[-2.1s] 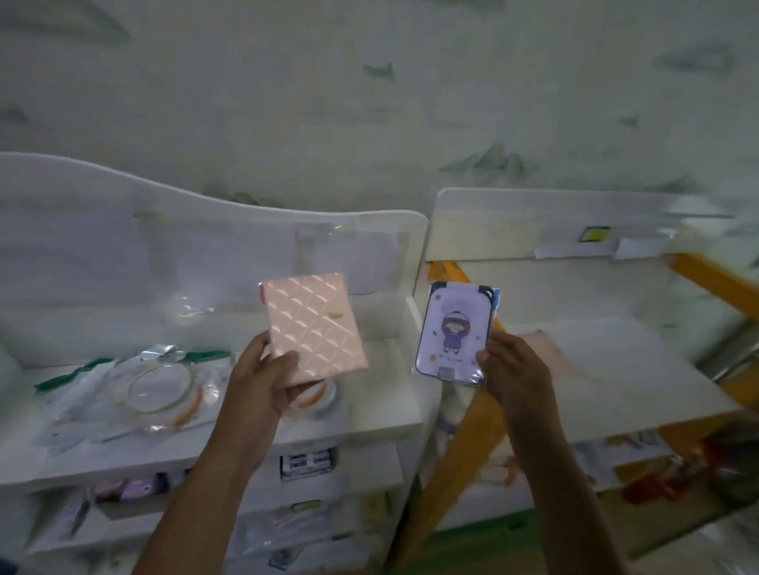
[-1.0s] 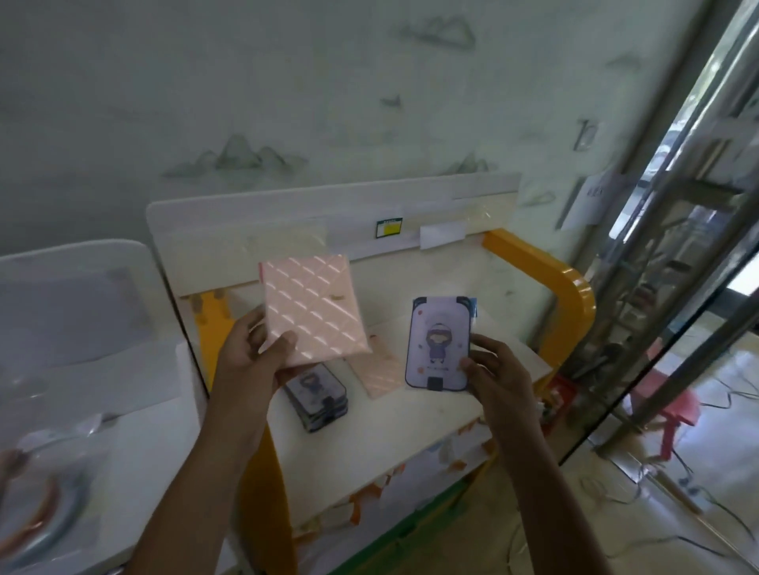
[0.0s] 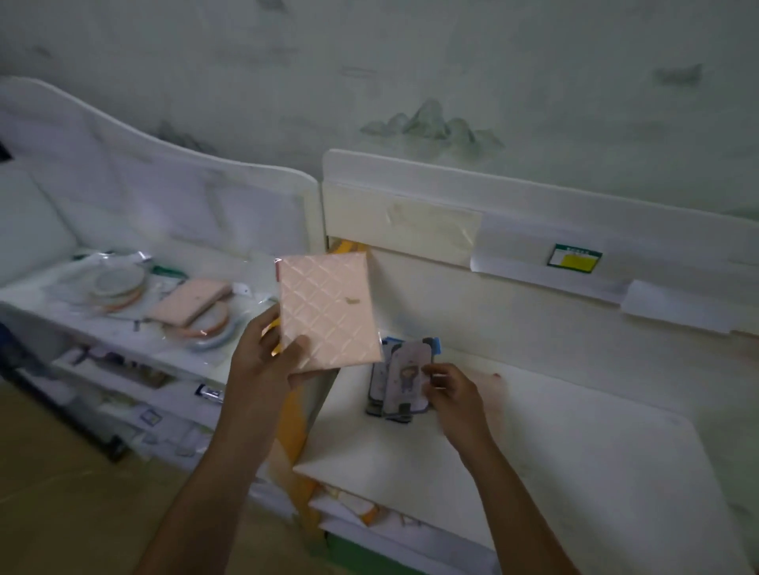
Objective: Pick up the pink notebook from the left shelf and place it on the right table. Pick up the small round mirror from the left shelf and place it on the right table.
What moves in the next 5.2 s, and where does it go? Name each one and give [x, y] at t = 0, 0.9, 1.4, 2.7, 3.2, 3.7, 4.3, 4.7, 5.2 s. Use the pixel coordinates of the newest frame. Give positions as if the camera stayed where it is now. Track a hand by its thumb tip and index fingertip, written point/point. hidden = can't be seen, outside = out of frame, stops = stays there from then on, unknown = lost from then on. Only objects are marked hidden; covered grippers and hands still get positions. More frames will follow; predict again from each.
pink quilted notebook: [328, 311] [401, 345] [463, 400] [495, 396] stops
purple cartoon notebook: [407, 377] [391, 381] stops
left hand: [307, 341]/[293, 308] [404, 366]/[379, 337] [465, 410]/[451, 379] [257, 373]/[256, 335] outside outside [1, 300]/outside [62, 285]/[59, 280] [90, 276]/[86, 272]
right hand: [426, 389]/[421, 373] [498, 405]/[503, 384] [543, 415]/[551, 400] [351, 375]/[362, 342] [95, 383]/[114, 345] [60, 338]/[78, 314] [95, 279]/[107, 263] [113, 266]/[128, 254] [126, 267]/[140, 255]

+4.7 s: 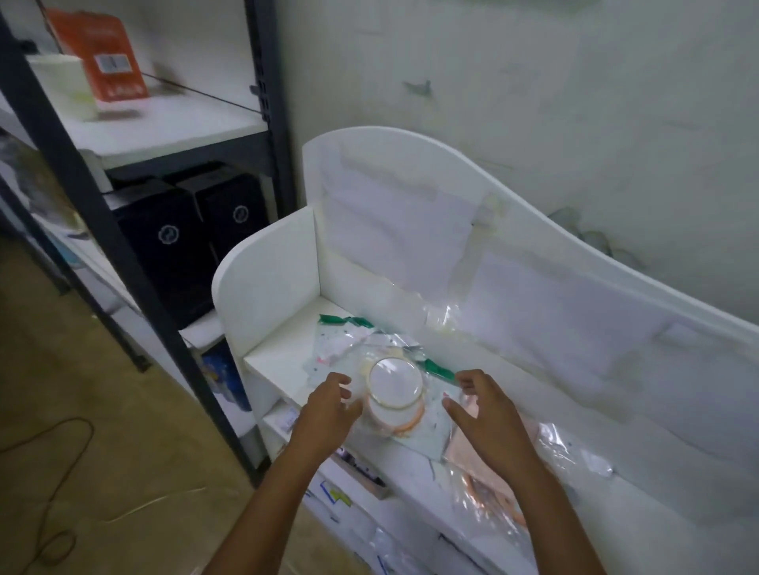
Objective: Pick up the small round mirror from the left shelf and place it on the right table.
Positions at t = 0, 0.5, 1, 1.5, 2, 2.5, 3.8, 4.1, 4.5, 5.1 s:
cream round mirror in plastic wrap: [395, 383] [396, 377] [349, 355] [302, 349] [287, 354] [331, 363] hidden hidden hidden outside
orange round mirror in plastic wrap: [398, 414] [398, 414] [398, 414] [386, 398] [389, 399] [441, 417] hidden hidden hidden hidden
left hand: [363, 397]/[349, 380] [380, 378]/[363, 361] [343, 363]/[322, 327] [280, 360]/[278, 336] [261, 361]/[263, 338] [308, 371]/[310, 341] outside unknown
right hand: [446, 399]/[456, 379] [448, 394]/[460, 375] [432, 388]/[442, 368] [377, 400]/[414, 393] [370, 409]/[417, 401] [459, 419]/[460, 419] unknown

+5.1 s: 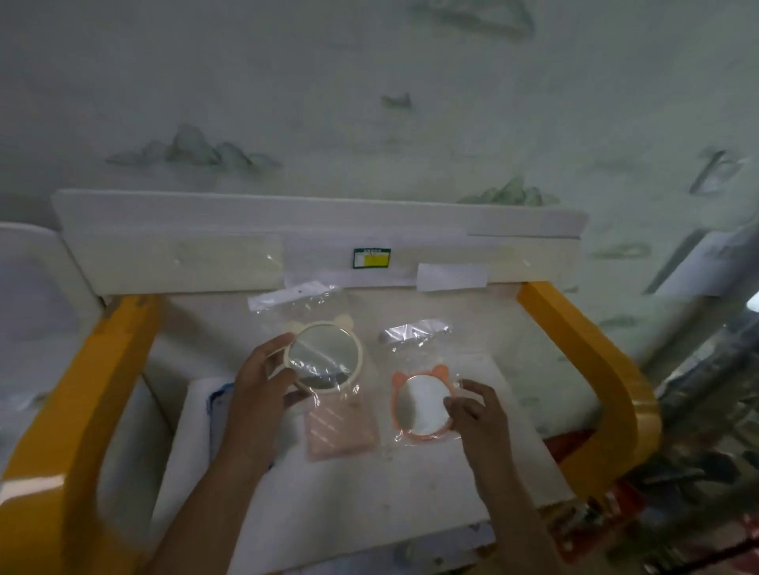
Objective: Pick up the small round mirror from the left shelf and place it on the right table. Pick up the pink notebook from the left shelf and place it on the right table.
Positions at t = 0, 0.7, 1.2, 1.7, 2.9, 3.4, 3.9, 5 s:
cream round mirror in plastic wrap: [324, 357] [334, 397] [399, 403] [421, 417] stops
orange round mirror in plastic wrap: [425, 404] [418, 416] [428, 421] hidden hidden hidden hidden hidden
left hand: [295, 373]/[297, 338] [319, 420]/[310, 387] [389, 414]/[378, 384] [410, 426]/[403, 394] outside unknown
right hand: [443, 403]/[458, 386] [426, 419]/[441, 401] [466, 403]/[469, 387] [479, 405]/[480, 389] [283, 545]/[284, 488] outside outside outside

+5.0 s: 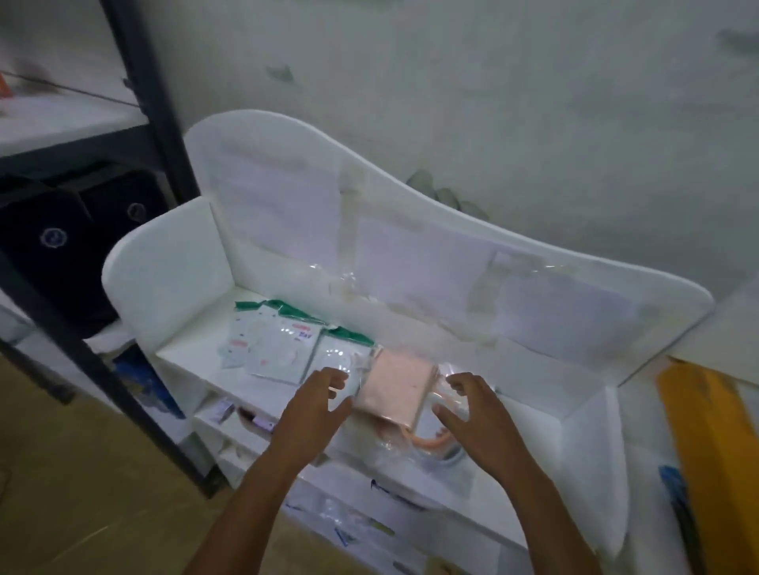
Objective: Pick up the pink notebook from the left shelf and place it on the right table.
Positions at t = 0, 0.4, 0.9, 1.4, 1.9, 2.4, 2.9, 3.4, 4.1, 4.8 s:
pink quilted notebook: [395, 387] [395, 387] [386, 375] [316, 362] [285, 366] [308, 360] [389, 345] [621, 528] outside outside
pink quilted notebook: hidden hidden [421, 392] [394, 383] [390, 378] [398, 389] [516, 406] outside outside outside
left hand: [351, 400]/[348, 379] [396, 409]/[368, 386] [379, 389]/[360, 374] [304, 377]/[301, 367] [270, 382]/[267, 374] [280, 378]/[288, 367] [358, 377]/[364, 365] outside/[586, 552] outside outside
right hand: [437, 407]/[446, 382] [456, 416]/[470, 396] [456, 407]/[467, 388] [403, 395]/[431, 394] [370, 405]/[429, 390] [422, 411]/[422, 395] [552, 450]/[569, 423] outside unknown

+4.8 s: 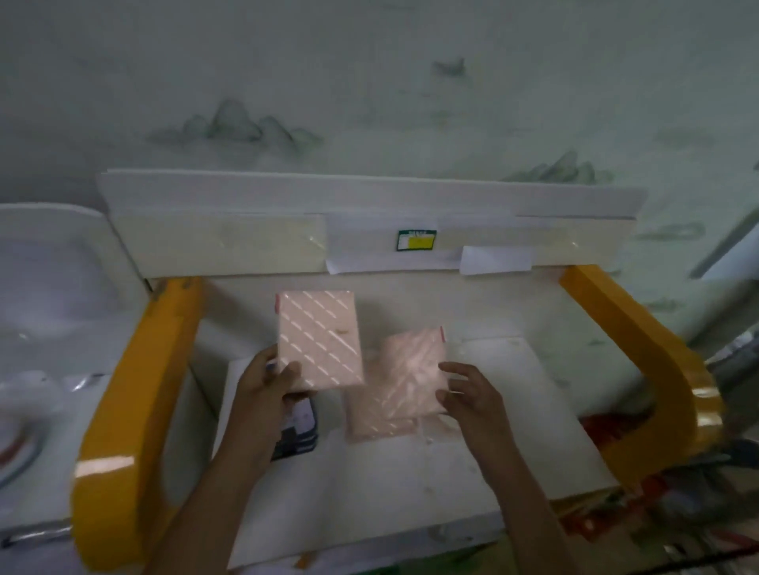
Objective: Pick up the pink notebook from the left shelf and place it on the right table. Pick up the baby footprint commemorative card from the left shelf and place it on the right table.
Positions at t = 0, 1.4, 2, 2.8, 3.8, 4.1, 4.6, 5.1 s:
pink quilted notebook: [319, 339] [374, 388] [378, 397] [378, 397] hidden hidden hidden hidden
pink quilted notebook: [414, 372] [410, 395] hidden hidden hidden hidden hidden hidden
left hand: [297, 368]/[295, 350] [384, 387]/[354, 377] [365, 420]/[361, 403] outside outside outside outside outside
right hand: [439, 396]/[440, 371] [450, 397]/[448, 374] [441, 400]/[438, 374] outside/[224, 526] outside outside outside outside

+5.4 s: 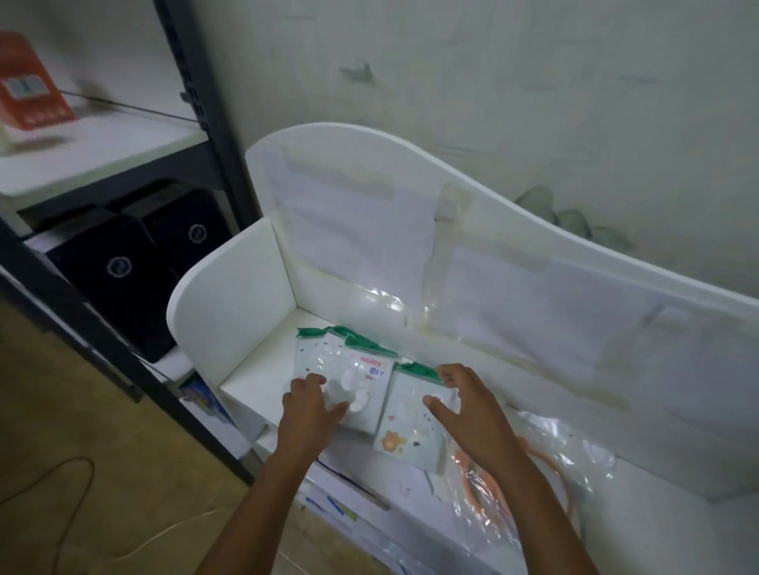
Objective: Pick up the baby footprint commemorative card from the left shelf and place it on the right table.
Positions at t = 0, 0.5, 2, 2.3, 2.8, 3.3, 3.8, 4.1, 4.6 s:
Happy Day footprint card: [357, 387] [345, 381] [295, 360] [297, 363] [310, 366] [411, 413] outside hidden hidden
footprint card with bear and hearts: [414, 417] [414, 417] [414, 410] [416, 412] [441, 413] [591, 492] outside hidden hidden
left hand: [349, 402]/[326, 383] [335, 400]/[322, 377] [279, 384]/[283, 374] [281, 388]/[285, 377] [291, 390]/[297, 378] [375, 448]/[389, 429] outside unknown
right hand: [426, 395]/[437, 370] [432, 399]/[444, 378] [393, 434]/[445, 431] [403, 435]/[450, 430] [454, 422]/[456, 426] outside/[617, 553] unknown

